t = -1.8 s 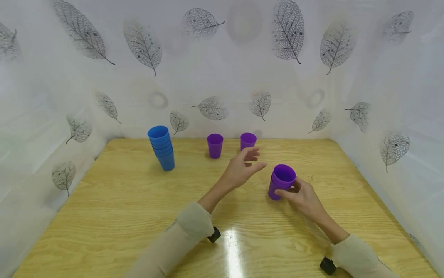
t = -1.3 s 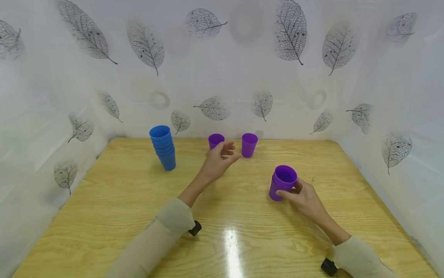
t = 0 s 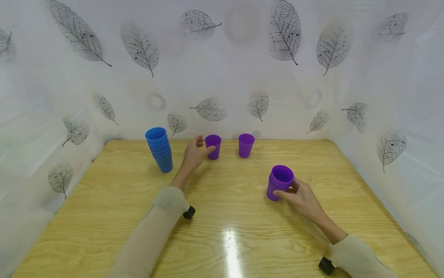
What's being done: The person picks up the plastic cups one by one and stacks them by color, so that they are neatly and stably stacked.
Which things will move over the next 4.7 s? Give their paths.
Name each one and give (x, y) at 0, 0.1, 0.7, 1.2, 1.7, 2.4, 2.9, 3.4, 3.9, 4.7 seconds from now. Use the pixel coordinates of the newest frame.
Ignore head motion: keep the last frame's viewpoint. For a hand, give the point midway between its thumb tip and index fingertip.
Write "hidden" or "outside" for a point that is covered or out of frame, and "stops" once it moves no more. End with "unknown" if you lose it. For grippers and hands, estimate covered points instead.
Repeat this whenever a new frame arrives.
purple plastic cup: (214, 147) (214, 147) (213, 146) (213, 147) (217, 147) (235, 150) (250, 153) (268, 153) (285, 157) (287, 164)
left hand: (207, 141) (209, 141) (211, 141) (213, 141) (218, 141) (239, 144) (254, 148) (274, 149) (290, 152) (292, 160)

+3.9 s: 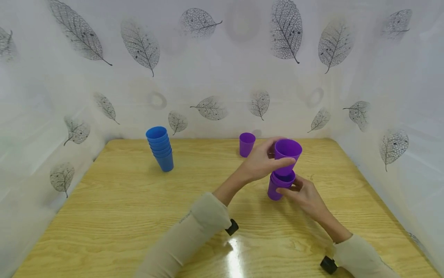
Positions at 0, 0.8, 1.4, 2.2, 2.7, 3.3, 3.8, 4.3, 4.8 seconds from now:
purple plastic cup: (286, 157) (288, 163) (285, 173) stops
left hand: (292, 152) (293, 159) (287, 156) (266, 152) (250, 147) (239, 142) (240, 139) (243, 139) (247, 139)

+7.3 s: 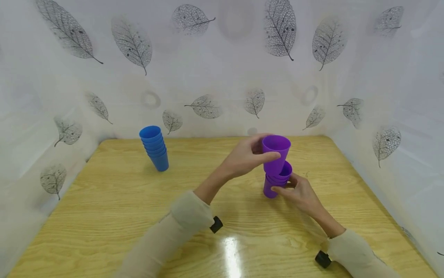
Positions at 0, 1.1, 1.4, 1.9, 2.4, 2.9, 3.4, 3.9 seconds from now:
stack of purple plastic cups: (275, 185) (274, 185) (274, 185) (274, 185) (274, 183) (270, 175) (265, 165) hidden
purple plastic cup: (275, 154) (286, 156) (286, 156) (282, 167) (281, 165) (276, 157) (270, 148) hidden
left hand: (279, 148) (290, 151) (289, 151) (286, 151) (266, 152) (228, 161) (198, 166) unknown
right hand: (274, 181) (274, 182) (274, 182) (274, 182) (273, 181) (269, 173) (264, 163) unknown

